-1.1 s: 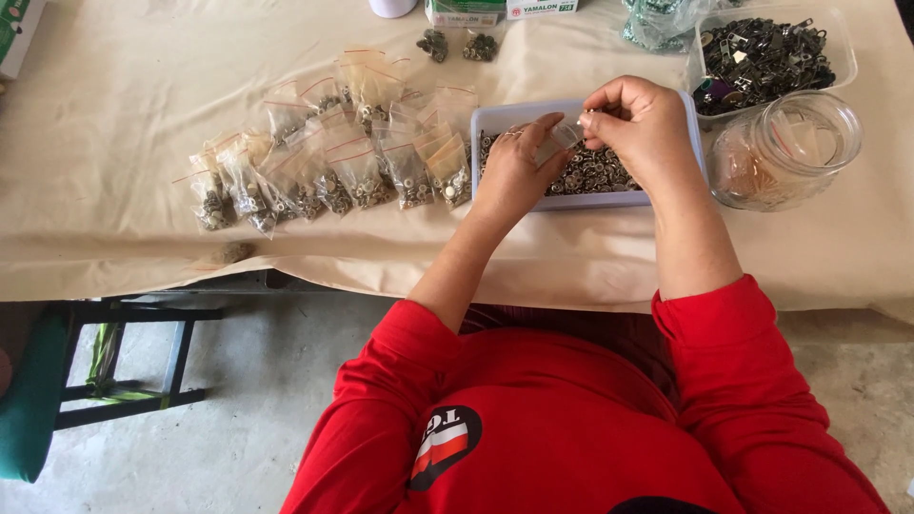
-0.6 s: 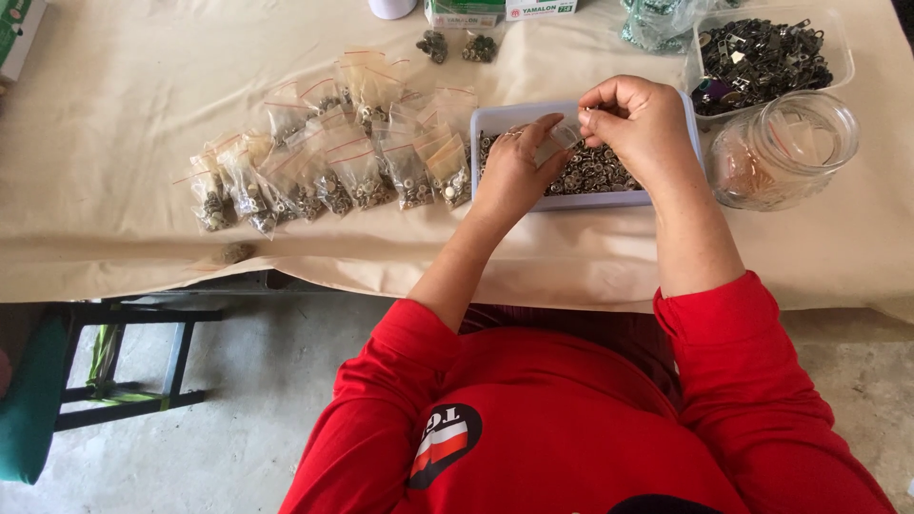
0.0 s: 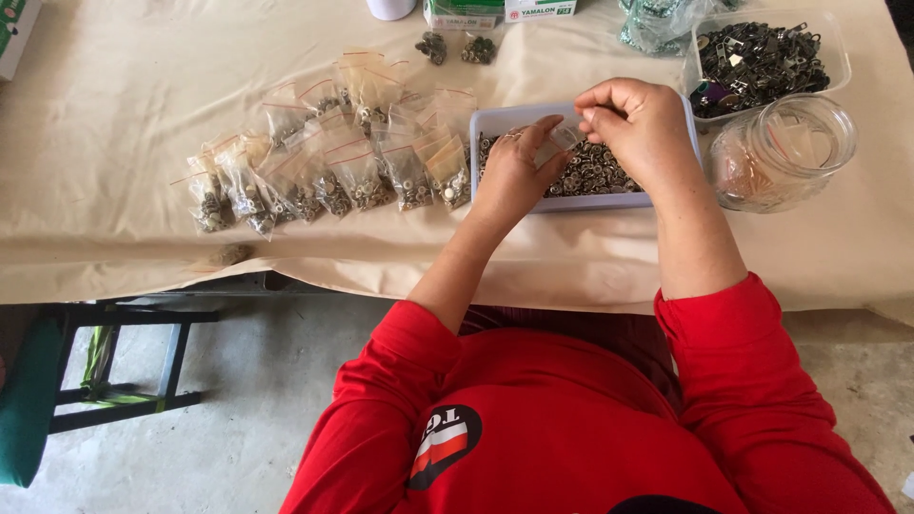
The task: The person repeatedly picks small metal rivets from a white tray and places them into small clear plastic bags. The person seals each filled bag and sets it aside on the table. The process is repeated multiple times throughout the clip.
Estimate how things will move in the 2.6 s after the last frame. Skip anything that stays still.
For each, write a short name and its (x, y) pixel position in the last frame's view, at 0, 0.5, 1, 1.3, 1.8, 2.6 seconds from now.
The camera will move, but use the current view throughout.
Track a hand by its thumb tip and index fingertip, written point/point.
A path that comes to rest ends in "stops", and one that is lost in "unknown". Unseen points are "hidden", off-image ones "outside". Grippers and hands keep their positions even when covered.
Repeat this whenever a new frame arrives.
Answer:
small metal rivets: hidden hidden hidden (595, 140) (584, 115) (585, 110)
right hand: (592, 114)/(576, 106) (581, 119)/(567, 104) (590, 185)/(591, 168) (606, 149)/(599, 140) (578, 125)/(578, 117) (580, 122)/(576, 106)

